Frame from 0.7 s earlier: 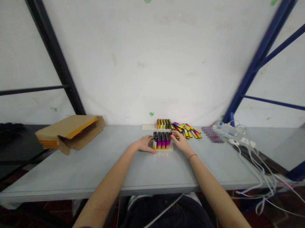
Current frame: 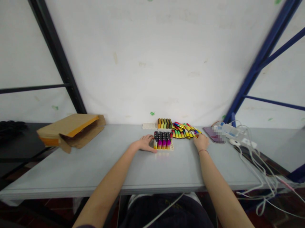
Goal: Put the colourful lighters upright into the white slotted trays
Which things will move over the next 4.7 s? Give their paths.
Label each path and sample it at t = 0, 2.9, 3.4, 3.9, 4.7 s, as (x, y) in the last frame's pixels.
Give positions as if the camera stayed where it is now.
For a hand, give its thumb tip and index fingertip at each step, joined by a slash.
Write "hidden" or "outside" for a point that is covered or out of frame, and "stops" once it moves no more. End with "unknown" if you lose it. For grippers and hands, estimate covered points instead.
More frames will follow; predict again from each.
purple and yellow lighter: (196, 136) hidden hidden hidden (173, 137)

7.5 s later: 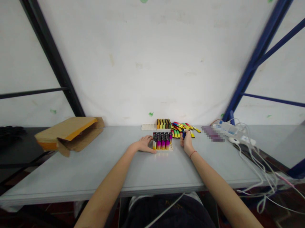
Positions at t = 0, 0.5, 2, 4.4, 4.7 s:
blue and yellow lighter: (183, 136) hidden (171, 141) stops
silver and yellow lighter: (192, 134) (192, 134) (193, 135) hidden (183, 135)

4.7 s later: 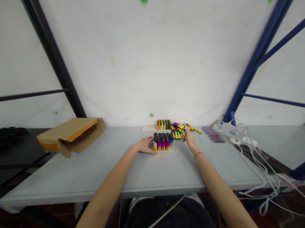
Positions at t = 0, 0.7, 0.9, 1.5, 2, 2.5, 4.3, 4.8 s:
silver and yellow lighter: (184, 136) (174, 143) (173, 143) stops
silver and yellow lighter: (198, 131) (198, 131) (198, 131) (197, 131) (198, 133) (189, 134) (184, 135) (178, 139)
right hand: (183, 128)/(182, 133) (174, 141)/(176, 138) (173, 142)/(176, 138) (197, 134)/(197, 129) (199, 137)/(199, 135) (189, 129)/(189, 133) (186, 131)/(183, 139) (177, 134)/(179, 138)

